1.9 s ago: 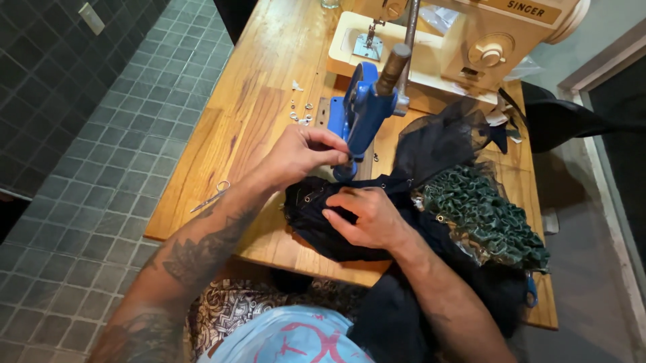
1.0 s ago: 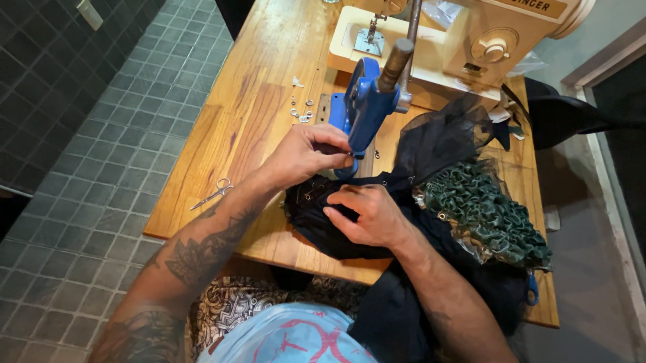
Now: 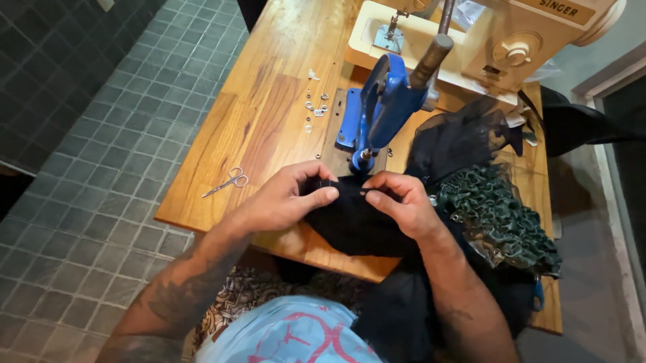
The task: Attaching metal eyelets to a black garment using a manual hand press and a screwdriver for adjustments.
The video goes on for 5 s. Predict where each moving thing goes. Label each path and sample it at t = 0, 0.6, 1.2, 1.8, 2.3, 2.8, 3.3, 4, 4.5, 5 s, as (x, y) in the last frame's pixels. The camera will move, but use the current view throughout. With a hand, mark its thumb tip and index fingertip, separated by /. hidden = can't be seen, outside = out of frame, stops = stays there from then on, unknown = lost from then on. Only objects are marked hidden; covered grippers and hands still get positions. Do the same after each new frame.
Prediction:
left hand: (336, 195)/(338, 188) (356, 202)/(354, 184) (342, 202)/(343, 175) (347, 198)/(342, 179) (337, 191)/(342, 187) (334, 191)/(345, 196) (358, 194)/(357, 194) (354, 192)/(357, 183) (360, 196)/(362, 185) (358, 179)/(359, 170)
right hand: (369, 195)/(364, 190) (369, 196)/(370, 186) (373, 185)/(375, 177) (368, 186)/(371, 177) (369, 188)/(369, 183) (377, 194)/(367, 197) (368, 187)/(376, 185) (369, 193)/(370, 187) (369, 194)/(369, 187) (370, 185)/(371, 175)

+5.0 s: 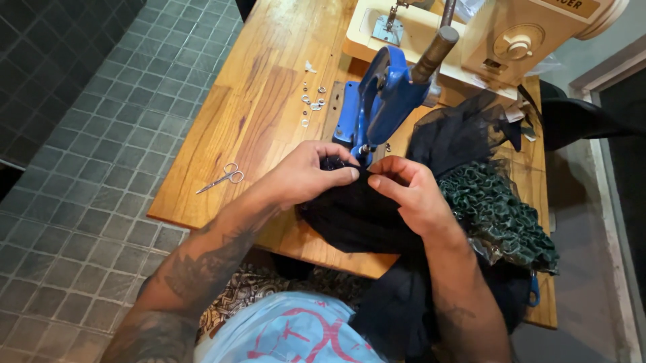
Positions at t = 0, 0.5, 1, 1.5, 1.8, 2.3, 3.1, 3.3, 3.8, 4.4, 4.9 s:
left hand: (357, 175)/(358, 167) (361, 167)/(361, 157) (362, 147)/(360, 143) (362, 149)/(360, 145) (361, 148)/(357, 145) (362, 148)/(352, 152) (365, 147)/(354, 153) (366, 145)/(355, 150) (367, 148)/(357, 150) (364, 147)/(370, 139) (368, 154)/(366, 140)
right hand: (369, 182)/(370, 171) (369, 170)/(371, 165) (375, 152)/(375, 150) (372, 153)/(369, 152) (373, 153)/(369, 153) (376, 153)/(373, 151) (365, 151)/(366, 149) (369, 151)/(368, 151) (369, 148)/(369, 153) (370, 151)/(368, 152) (375, 154)/(382, 153)

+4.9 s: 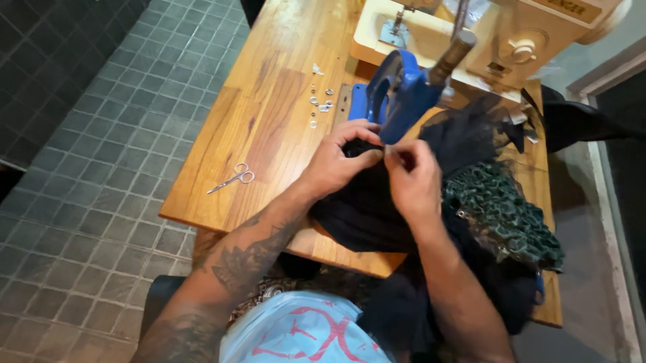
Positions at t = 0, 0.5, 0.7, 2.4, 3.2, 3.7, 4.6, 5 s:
black garment: (369, 210) (397, 204) (394, 203) (396, 216) (378, 214) (375, 212) stops
small silver scissors: (233, 178) (217, 187) hidden hidden (399, 169) (396, 167) (388, 166) (389, 169)
right hand: (387, 154)/(395, 154) (236, 212)/(228, 197) (214, 198)/(217, 202) outside (416, 180)/(397, 167) (413, 170)/(391, 160) (397, 182)/(390, 164) (392, 187)/(390, 164)

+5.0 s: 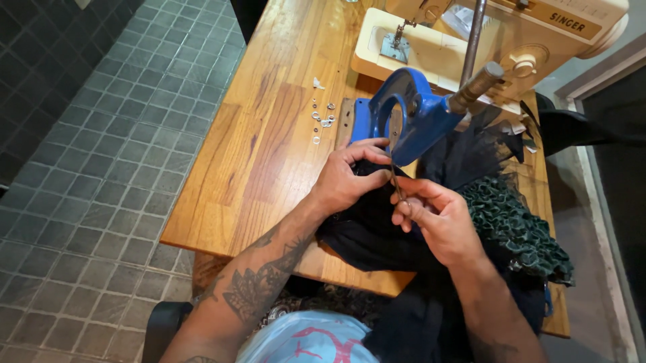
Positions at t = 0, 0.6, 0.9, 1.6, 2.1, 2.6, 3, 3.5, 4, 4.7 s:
black garment: (382, 234) (383, 233) (382, 234) (381, 234) (380, 236) (381, 234) (381, 233) (393, 230) (392, 227) (393, 232)
small silver scissors: (397, 187) (401, 193) (402, 187) (398, 186) (396, 185) (402, 186) (399, 186) hidden hidden (426, 155)
right hand: (401, 206)/(398, 182) (411, 208)/(401, 187) (416, 197)/(403, 183) (408, 201)/(399, 181) (401, 205)/(396, 179) (417, 201)/(406, 185) (411, 201)/(400, 183) (410, 166)/(415, 154) (395, 117)/(404, 116) (396, 170)/(398, 171)

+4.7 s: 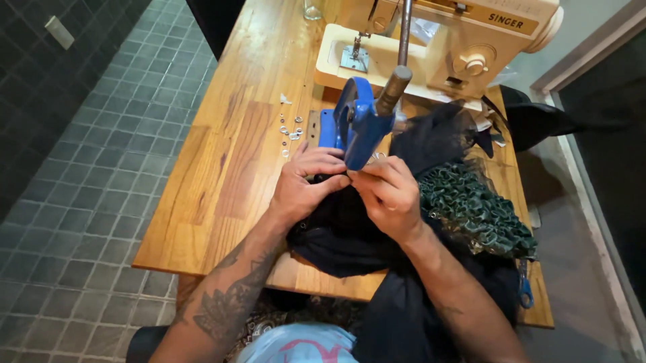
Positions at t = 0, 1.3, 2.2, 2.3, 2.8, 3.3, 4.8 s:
blue-handled hand press lever: (405, 35) (405, 35) (405, 35) (405, 35) (405, 35) (405, 35) (429, 15)
left hand: (350, 180)/(346, 167) (349, 182)/(347, 178) (340, 173)/(340, 157) (341, 169)/(341, 156) (347, 181)/(344, 162) stops
right hand: (351, 175)/(352, 176) (357, 177)/(352, 179) (363, 177)/(351, 176) (365, 178)/(350, 174) (359, 180)/(350, 171) (347, 175)/(355, 173) outside

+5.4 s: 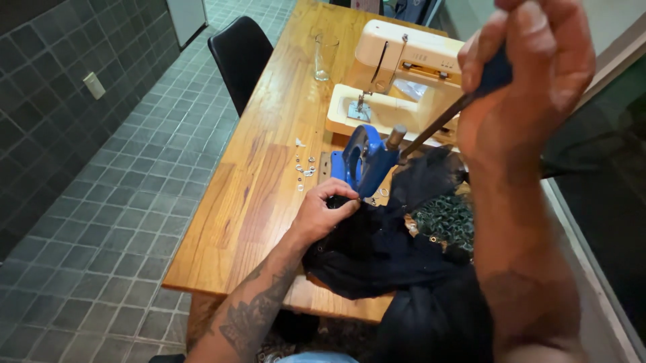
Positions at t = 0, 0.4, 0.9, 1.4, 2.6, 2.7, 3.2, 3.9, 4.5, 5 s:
black garment: (373, 256) (375, 256) (381, 261) (371, 257) (362, 259) (360, 257) (367, 258) (372, 257) (375, 254) (368, 253)
blue-handled hand press lever: (449, 115) (454, 146) (479, 180) (491, 184) (487, 202) (487, 198) (481, 181) (407, 88) (403, 83) (403, 83)
left hand: (357, 203)/(357, 199) (353, 201)/(357, 195) (353, 209)/(356, 193) (360, 218)/(355, 198) (358, 212)/(353, 196) (358, 213)/(353, 196) (358, 212)/(354, 195) (361, 213)/(357, 194) stops
right hand: (522, 21)/(504, 16) (562, 68)/(504, 57) (544, 120)/(503, 142) (536, 170)/(478, 202) (520, 264)/(468, 263) (521, 260)/(467, 258) (535, 187)/(478, 193) (411, 89)/(413, 65) (368, 209)/(362, 192) (375, 204)/(377, 198)

